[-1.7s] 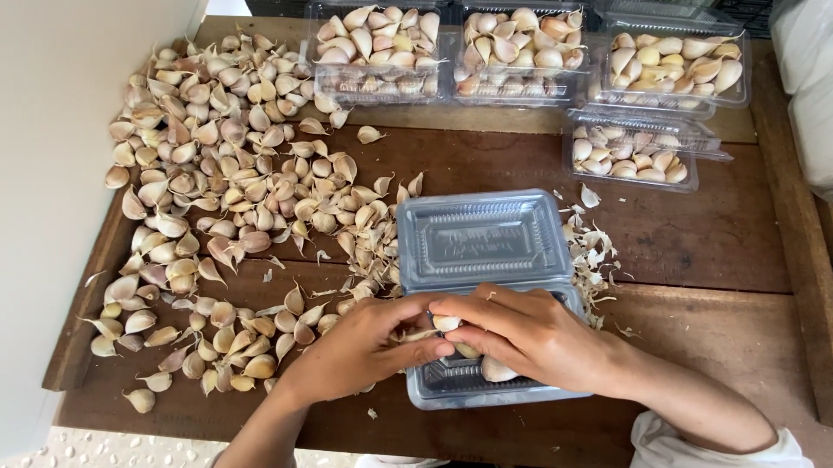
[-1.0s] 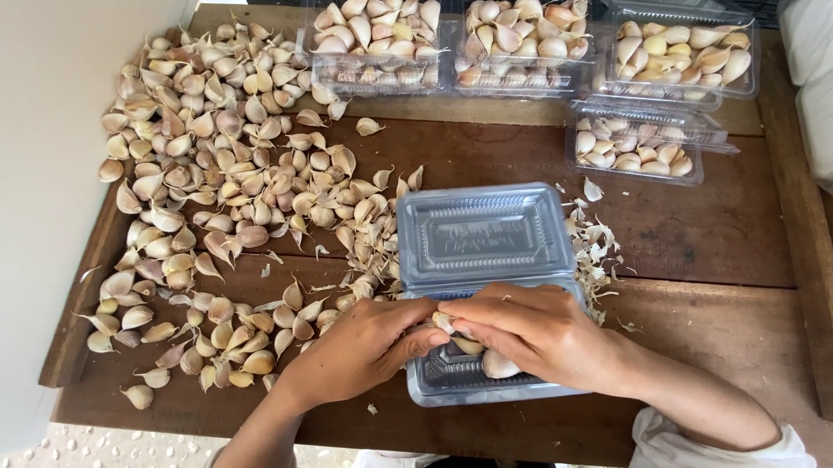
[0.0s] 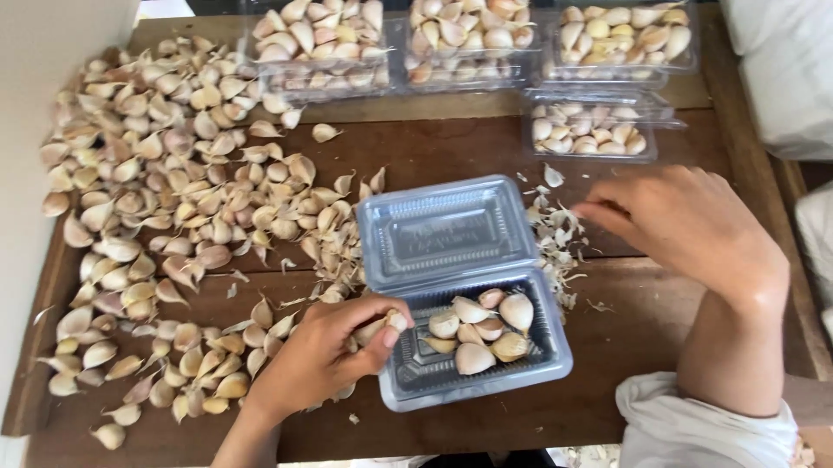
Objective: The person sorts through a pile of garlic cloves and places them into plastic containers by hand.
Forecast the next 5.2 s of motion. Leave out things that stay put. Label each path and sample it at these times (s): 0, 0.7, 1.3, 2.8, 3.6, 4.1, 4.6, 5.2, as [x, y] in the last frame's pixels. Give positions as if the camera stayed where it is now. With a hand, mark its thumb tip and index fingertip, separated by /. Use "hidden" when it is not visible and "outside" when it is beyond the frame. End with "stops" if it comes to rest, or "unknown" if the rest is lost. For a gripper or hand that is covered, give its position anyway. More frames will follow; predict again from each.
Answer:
pointed pale garlic clove: hidden hidden [368, 310] [397, 322] [438, 333] hidden hidden hidden
yellowish garlic clove: hidden hidden hidden hidden hidden [370, 307] [424, 343] hidden
left hand: [398, 333]/[410, 327] [407, 336]/[379, 339] [388, 324]/[403, 274] [390, 351]/[396, 311] [417, 361]/[408, 347] [373, 324]/[387, 261] [427, 368]/[417, 284] [387, 342]/[402, 301]
right hand: [580, 216]/[606, 216] [423, 322]/[402, 305] [467, 319]/[424, 309] [493, 315]/[424, 314] [454, 348]/[429, 334] [494, 368]/[437, 370] [429, 353]/[411, 333] [440, 348]/[411, 364]

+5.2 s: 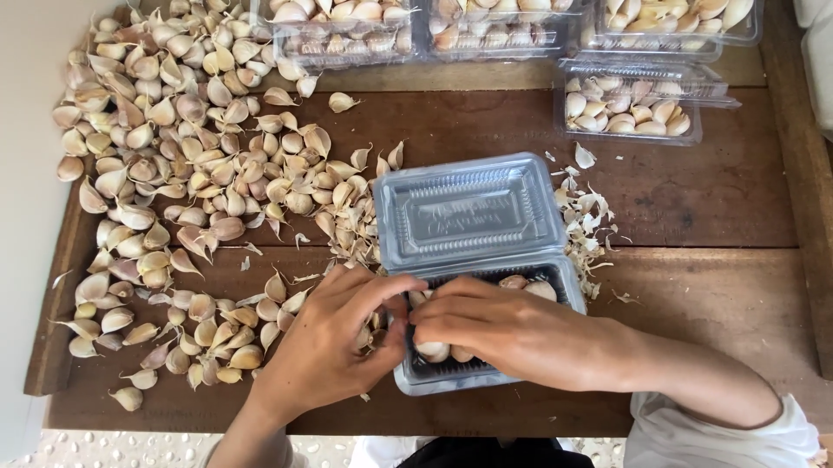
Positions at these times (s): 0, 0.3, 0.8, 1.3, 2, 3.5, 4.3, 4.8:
handful of garlic cloves: hidden hidden hidden hidden hidden hidden [289, 264] [318, 238]
left hand: [403, 325]/[420, 284] [435, 345]/[428, 330] [434, 344]/[421, 334] [291, 222]/[301, 203] [283, 246]/[285, 224] [323, 317]/[289, 263] [263, 233]/[307, 219] [294, 193]/[331, 188]
right hand: [458, 334]/[428, 351] [457, 346]/[438, 339] [465, 340]/[455, 351] [430, 321]/[405, 322] [352, 294]/[324, 301] [343, 315]/[329, 293] [280, 273]/[256, 256] [294, 153]/[276, 181]

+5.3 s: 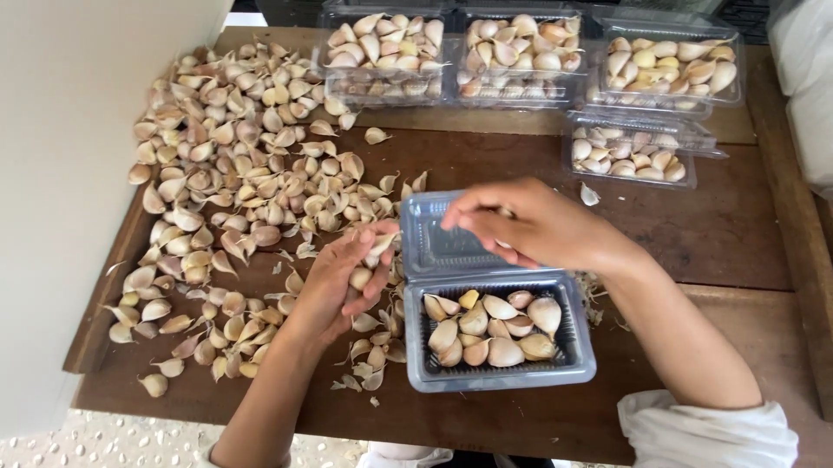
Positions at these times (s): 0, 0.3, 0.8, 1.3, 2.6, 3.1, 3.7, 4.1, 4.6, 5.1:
handful of garlic cloves: [366, 269] [417, 292] [459, 290] [418, 279] [432, 288] [434, 294] [428, 289] [423, 268] stops
slender white garlic clove: [383, 243] [445, 279] [494, 304] [508, 290] [503, 306] stops
plump white garlic clove with thin tip: hidden hidden hidden [430, 251] [452, 248] [461, 255] stops
left hand: [368, 231]/[396, 227] [434, 255]/[453, 272] [495, 294]/[485, 300] [424, 272]/[459, 233] [447, 248]/[472, 225] [466, 265]/[480, 257] [460, 258]/[475, 248] stops
right hand: [472, 221]/[454, 232] [522, 282]/[488, 251] [514, 320]/[508, 292] [537, 302]/[529, 287] [569, 338]/[571, 341] [560, 324]/[532, 314] [509, 314]/[465, 298] [521, 313]/[494, 315] [524, 328]/[472, 312] [493, 349]/[464, 355]

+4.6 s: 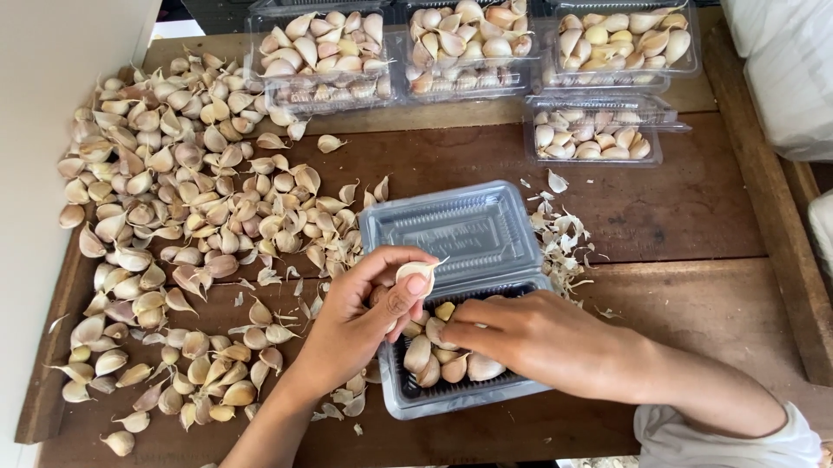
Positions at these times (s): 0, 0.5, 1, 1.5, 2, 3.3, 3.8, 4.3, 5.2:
handful of garlic cloves: [381, 296] [382, 295] [380, 296] [378, 298] [381, 299] [391, 309] [393, 310] [403, 318] [405, 322]
plump white garlic clove with thin tip: [415, 276] [415, 276] [416, 277] [415, 277] [418, 278] [447, 281] [444, 285] [448, 304] [454, 300]
left hand: [424, 285]/[440, 270] [422, 285]/[439, 266] [422, 284]/[440, 269] [422, 285]/[440, 269] [425, 288]/[442, 270] [446, 305]/[438, 261] [453, 311]/[437, 277] [455, 324]/[462, 292] [451, 314]/[456, 279]
right hand: [498, 339]/[440, 332] [462, 375]/[432, 387] [454, 387]/[399, 377] [425, 387]/[401, 373] [459, 342]/[418, 348] [466, 295]/[460, 264] [472, 291]/[466, 275] [506, 267]/[501, 258] [486, 301]/[478, 287]

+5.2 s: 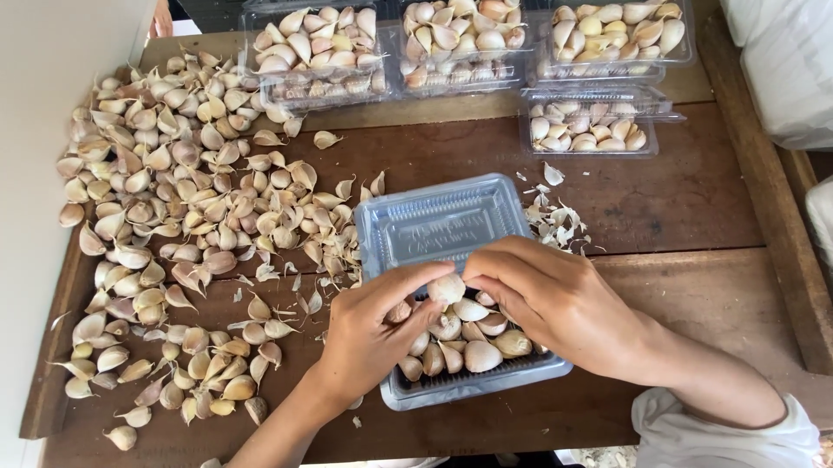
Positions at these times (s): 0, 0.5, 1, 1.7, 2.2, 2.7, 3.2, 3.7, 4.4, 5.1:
handful of garlic cloves: [398, 312] [402, 311] hidden hidden hidden [406, 312] [392, 299] [375, 293] hidden hidden
plump white garlic clove with thin tip: [446, 289] [449, 288] [448, 290] [448, 288] [454, 294] [453, 289] [493, 286] [499, 307] hidden hidden
left hand: [444, 303]/[448, 268] [440, 298]/[450, 269] [438, 298]/[450, 269] [438, 294]/[447, 267] [441, 299]/[450, 274] [443, 300]/[454, 271] [438, 290]/[445, 292] [377, 284]/[414, 251] [438, 324]/[459, 313] [389, 317]/[412, 298]
right hand: [478, 289]/[469, 275] [502, 295]/[486, 243] [482, 317]/[459, 276] [474, 314]/[460, 279] [481, 281]/[483, 288] [588, 233]/[595, 222] [495, 311]/[492, 297] [508, 314]/[514, 315] [449, 333]/[432, 309] [441, 315]/[426, 301]

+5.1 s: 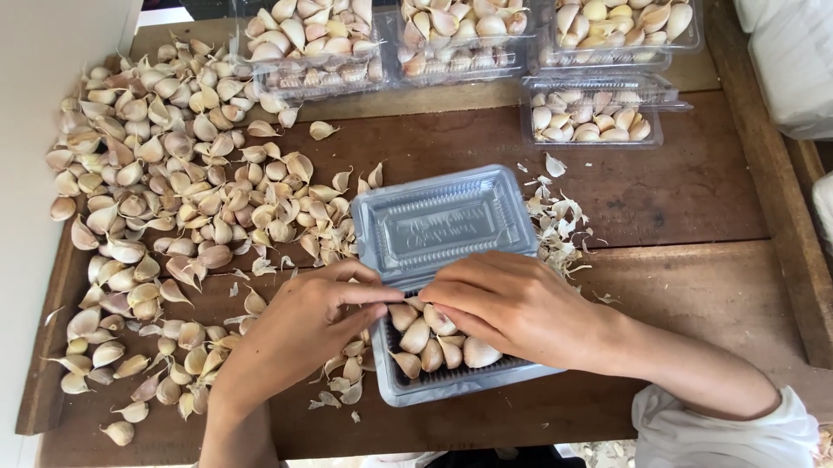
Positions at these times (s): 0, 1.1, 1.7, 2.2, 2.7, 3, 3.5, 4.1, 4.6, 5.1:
left hand: [387, 313]/[411, 294] [435, 302]/[455, 292] [432, 312]/[459, 279] [470, 342]/[472, 324] [425, 341]/[444, 306] [425, 332]/[447, 317] [439, 327]/[451, 297] [434, 313]/[437, 307] [419, 319]/[419, 314] [316, 271]/[328, 260]
right hand: [441, 312]/[425, 298] [500, 309]/[485, 301] [501, 334]/[460, 310] [496, 344]/[482, 324] [552, 312]/[497, 301] [549, 303]/[493, 305] [510, 291]/[461, 299] [511, 291]/[468, 295] [524, 288]/[469, 292] [487, 323]/[454, 319]

